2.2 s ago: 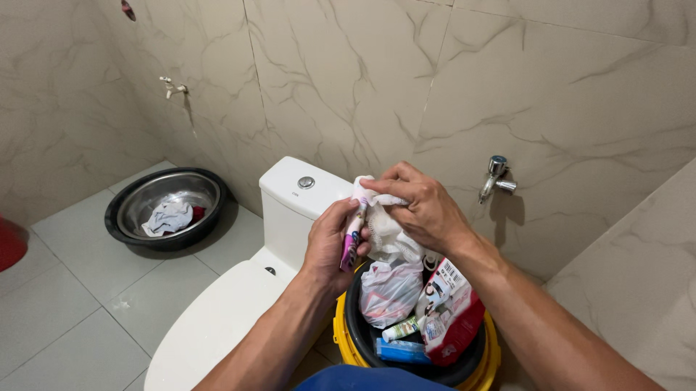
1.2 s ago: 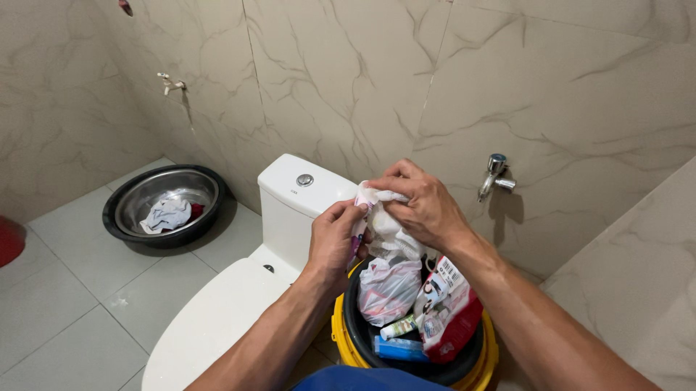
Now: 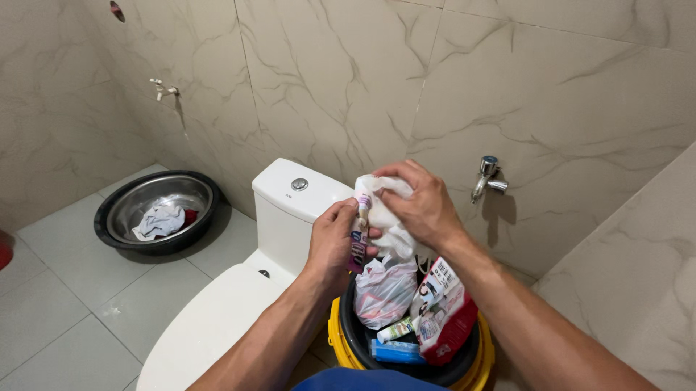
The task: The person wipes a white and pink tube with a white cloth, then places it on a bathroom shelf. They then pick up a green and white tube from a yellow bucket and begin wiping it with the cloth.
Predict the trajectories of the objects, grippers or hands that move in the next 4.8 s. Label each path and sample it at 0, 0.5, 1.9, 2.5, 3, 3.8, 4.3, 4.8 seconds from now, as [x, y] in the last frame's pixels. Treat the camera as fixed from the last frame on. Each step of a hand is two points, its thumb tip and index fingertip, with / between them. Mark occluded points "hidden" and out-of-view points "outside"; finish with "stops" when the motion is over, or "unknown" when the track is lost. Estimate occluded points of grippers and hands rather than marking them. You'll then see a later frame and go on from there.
white and pink tube: [361, 228] [350, 218] [330, 199] [352, 222] [362, 237] [354, 223] [355, 233] [361, 226]
white cloth: [388, 219] [386, 221] [368, 248] [384, 236] [387, 221] [382, 230] [377, 224] [388, 229]
left hand: [352, 200]/[366, 205] [335, 191]/[353, 201] [310, 186]/[328, 185] [341, 201]/[349, 199] [353, 211]/[363, 211] [341, 205]/[359, 210] [344, 201]/[360, 208] [346, 202]/[371, 213]
right hand: [382, 192]/[379, 178] [384, 201]/[382, 188] [352, 232]/[347, 216] [357, 213]/[358, 200] [367, 194]/[376, 190] [359, 205]/[366, 198] [362, 199]/[367, 191] [366, 205]/[369, 198]

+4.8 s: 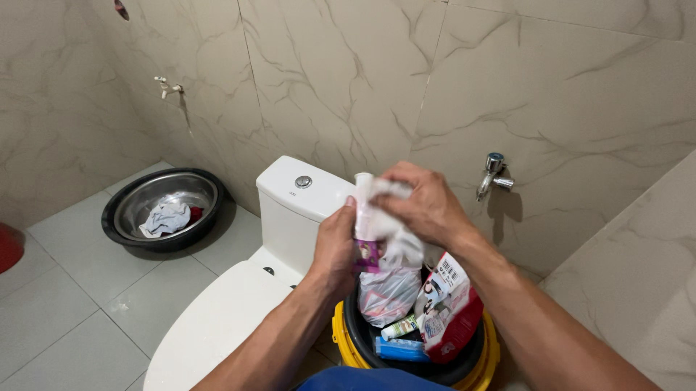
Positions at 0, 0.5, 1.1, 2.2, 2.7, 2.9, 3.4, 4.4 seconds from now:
white and pink tube: [365, 223] [361, 223] [354, 216] [338, 204] [348, 208] [355, 215] [357, 220] [358, 220]
white cloth: [393, 226] [399, 235] [396, 227] [381, 248] [384, 246] [392, 223] stops
left hand: [350, 199]/[375, 210] [343, 199]/[368, 206] [335, 194]/[359, 201] [317, 192]/[338, 194] [331, 198]/[351, 194] [335, 195]/[356, 193] [343, 202]/[362, 202] [344, 193]/[364, 205]
right hand: [371, 202]/[373, 194] [370, 216]/[375, 210] [373, 206]/[377, 197] [354, 246]/[359, 222] [358, 233]/[359, 219] [371, 195]/[377, 185] [371, 194]/[380, 183] [371, 199]/[380, 190]

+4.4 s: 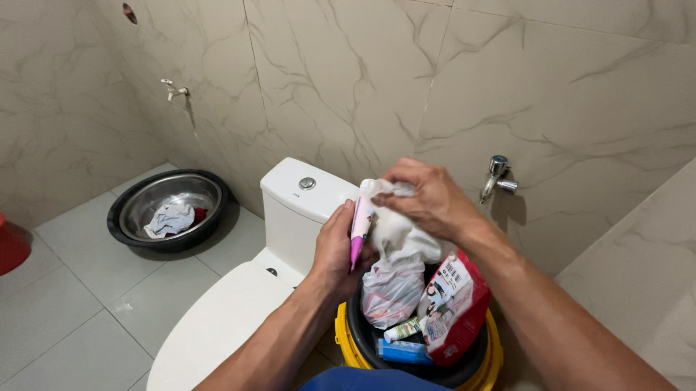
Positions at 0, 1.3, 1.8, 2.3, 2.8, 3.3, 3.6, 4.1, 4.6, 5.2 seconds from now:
white and pink tube: [361, 223] [372, 223] [368, 222] [366, 223] [373, 227] [373, 232] [369, 228] [361, 225] [358, 213] [346, 212]
white cloth: [397, 226] [407, 217] [407, 211] [405, 207] [398, 202] [402, 211] [403, 207] [389, 218] [390, 234] [385, 239]
left hand: [347, 196]/[368, 207] [359, 204]/[377, 204] [352, 197]/[376, 205] [348, 199]/[373, 209] [357, 199]/[380, 210] [359, 204]/[379, 207] [353, 206]/[376, 206] [348, 193]/[365, 208] [342, 194]/[363, 194] [331, 183]/[356, 190]
right hand: [374, 201]/[383, 192] [389, 184]/[394, 176] [390, 179]/[402, 170] [390, 176]/[397, 173] [384, 177]/[392, 170] [384, 181]/[392, 174] [392, 179]/[395, 176] [372, 200]/[378, 191] [367, 209]/[374, 199] [367, 217]/[372, 208]

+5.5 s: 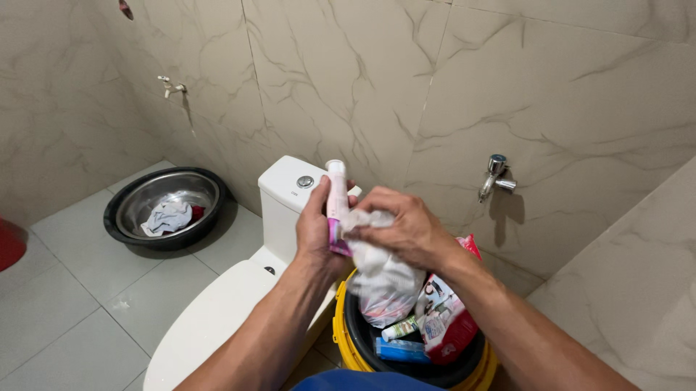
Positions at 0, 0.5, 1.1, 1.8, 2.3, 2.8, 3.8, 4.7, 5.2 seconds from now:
white and pink tube: [338, 207] [339, 211] [349, 215] [366, 231] [365, 231] [368, 233] [365, 232] [364, 228] [360, 221]
white cloth: [378, 254] [385, 239] [388, 239] [399, 218] [400, 217] [402, 216] [397, 220] [398, 217] [401, 208]
left hand: [323, 177]/[351, 182] [315, 185]/[340, 184] [328, 191]/[353, 190] [352, 202]/[375, 205] [351, 205]/[371, 207] [356, 207]/[374, 211] [349, 202]/[368, 207] [353, 198]/[372, 211] [348, 196]/[359, 201]
right hand: [351, 235]/[355, 222] [363, 215]/[369, 209] [362, 224]/[367, 215] [376, 193]/[386, 184] [382, 191]/[390, 184] [385, 186]/[391, 185] [371, 196]/[375, 190] [382, 186]/[387, 181] [388, 179]/[389, 178]

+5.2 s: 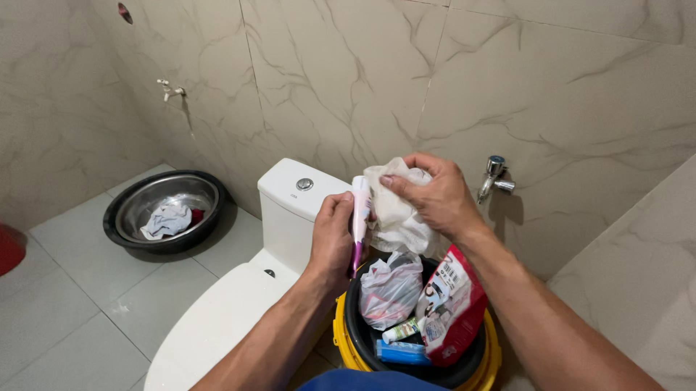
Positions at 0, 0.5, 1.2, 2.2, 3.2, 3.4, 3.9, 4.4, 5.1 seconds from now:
white and pink tube: [359, 224] [363, 230] [363, 235] [360, 228] [355, 223] [344, 214] [342, 212] [331, 203] [324, 208]
white cloth: [399, 211] [393, 219] [397, 223] [398, 215] [384, 220] [378, 243] [369, 235] [373, 255] [388, 233]
left hand: [346, 198]/[358, 204] [351, 197]/[361, 202] [356, 209]/[363, 213] [353, 201]/[361, 212] [345, 185]/[368, 186] [332, 183]/[353, 191] [324, 186]/[348, 188] [307, 180]/[338, 184] [294, 181]/[325, 180]
right hand: [386, 182]/[387, 181] [371, 195]/[380, 185] [372, 197]/[374, 192] [386, 184]/[390, 179] [369, 183]/[368, 176] [357, 225]/[347, 218] [350, 216]/[346, 206] [353, 244]/[343, 224] [376, 215]/[366, 202]

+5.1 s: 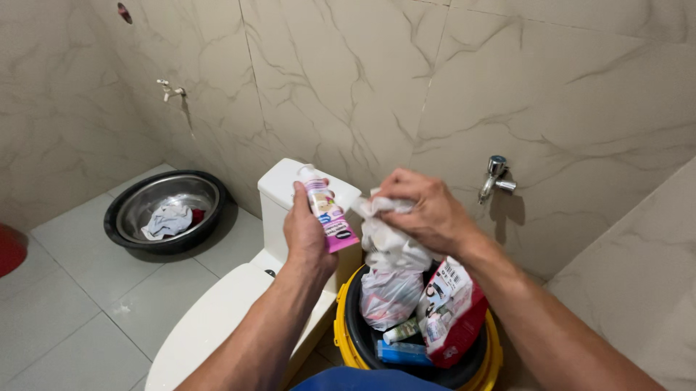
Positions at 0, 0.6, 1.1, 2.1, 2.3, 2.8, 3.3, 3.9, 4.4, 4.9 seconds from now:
white and pink tube: [325, 209] [360, 225] [363, 234] [354, 225] [357, 221] [359, 220] [364, 225] stops
white cloth: [389, 234] [398, 221] [395, 211] [391, 222] [387, 225] [389, 216] [392, 213] [393, 217] [393, 224] [376, 199]
left hand: [294, 182]/[326, 180] [340, 189]/[364, 200] [348, 193]/[366, 209] [332, 192]/[356, 196] [335, 190]/[362, 192] [347, 187]/[367, 199] [352, 189]/[375, 204] [354, 190]/[372, 201] [345, 191]/[373, 196] [343, 189]/[366, 194]
right hand: [377, 215]/[367, 203] [385, 195]/[380, 181] [381, 188]/[375, 176] [379, 196]/[375, 190] [367, 201]/[359, 192] [375, 186]/[372, 174] [379, 185]/[377, 176] [378, 191]/[373, 180] [376, 200]/[367, 186] [367, 185]/[372, 176]

